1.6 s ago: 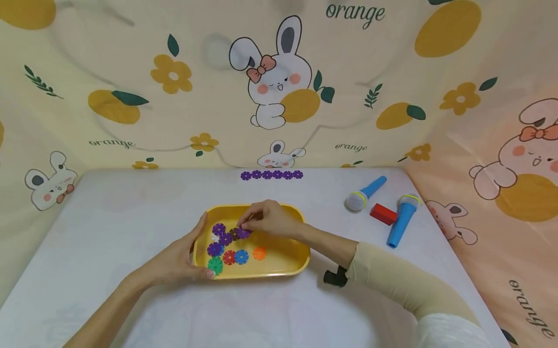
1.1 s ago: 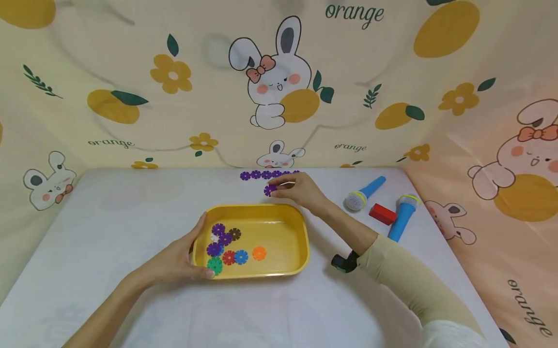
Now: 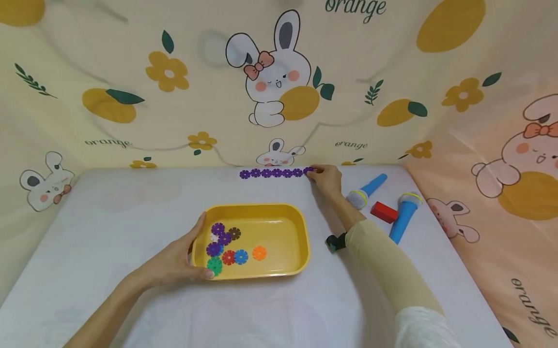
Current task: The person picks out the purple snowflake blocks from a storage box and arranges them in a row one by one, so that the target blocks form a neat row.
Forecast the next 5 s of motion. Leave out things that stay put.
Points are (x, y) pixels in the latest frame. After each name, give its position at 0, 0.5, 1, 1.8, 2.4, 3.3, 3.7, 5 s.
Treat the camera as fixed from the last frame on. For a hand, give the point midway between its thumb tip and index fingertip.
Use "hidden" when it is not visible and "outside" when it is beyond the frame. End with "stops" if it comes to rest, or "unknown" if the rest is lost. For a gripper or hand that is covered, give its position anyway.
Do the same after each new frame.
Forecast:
purple snowflake block: (225, 239) (225, 239) (225, 239) (225, 239) (223, 238) (243, 210) (288, 170) (315, 173)
right hand: (315, 169) (312, 171) (305, 169) (249, 211) (225, 237) (244, 209) (291, 170) (320, 171)

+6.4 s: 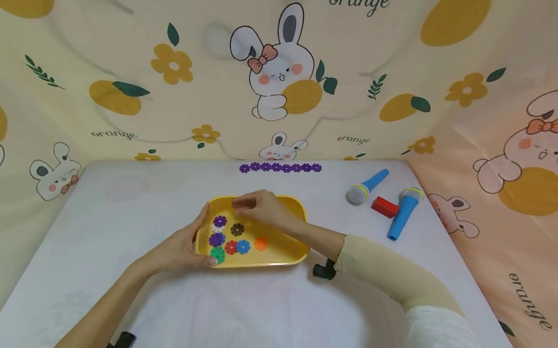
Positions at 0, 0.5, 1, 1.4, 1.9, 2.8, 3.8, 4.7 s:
purple snowflake block: (220, 221) (220, 222) (218, 226) (218, 223) (244, 203) (327, 158) (327, 168) (326, 169)
right hand: (239, 208) (225, 218) (222, 224) (220, 224) (249, 203) (332, 157) (334, 163) (268, 192)

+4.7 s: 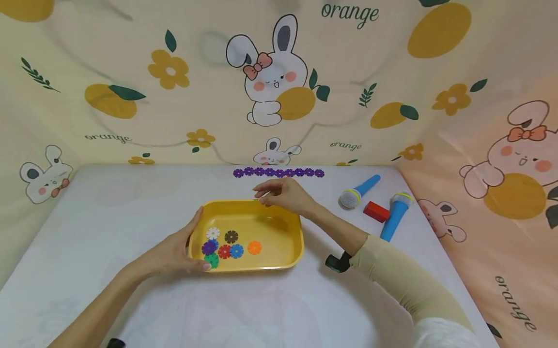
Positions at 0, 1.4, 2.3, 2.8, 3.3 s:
purple snowflake block: (209, 247) (211, 245) (251, 204) (303, 168) (327, 167)
right hand: (262, 196) (210, 250) (254, 206) (306, 169) (330, 166)

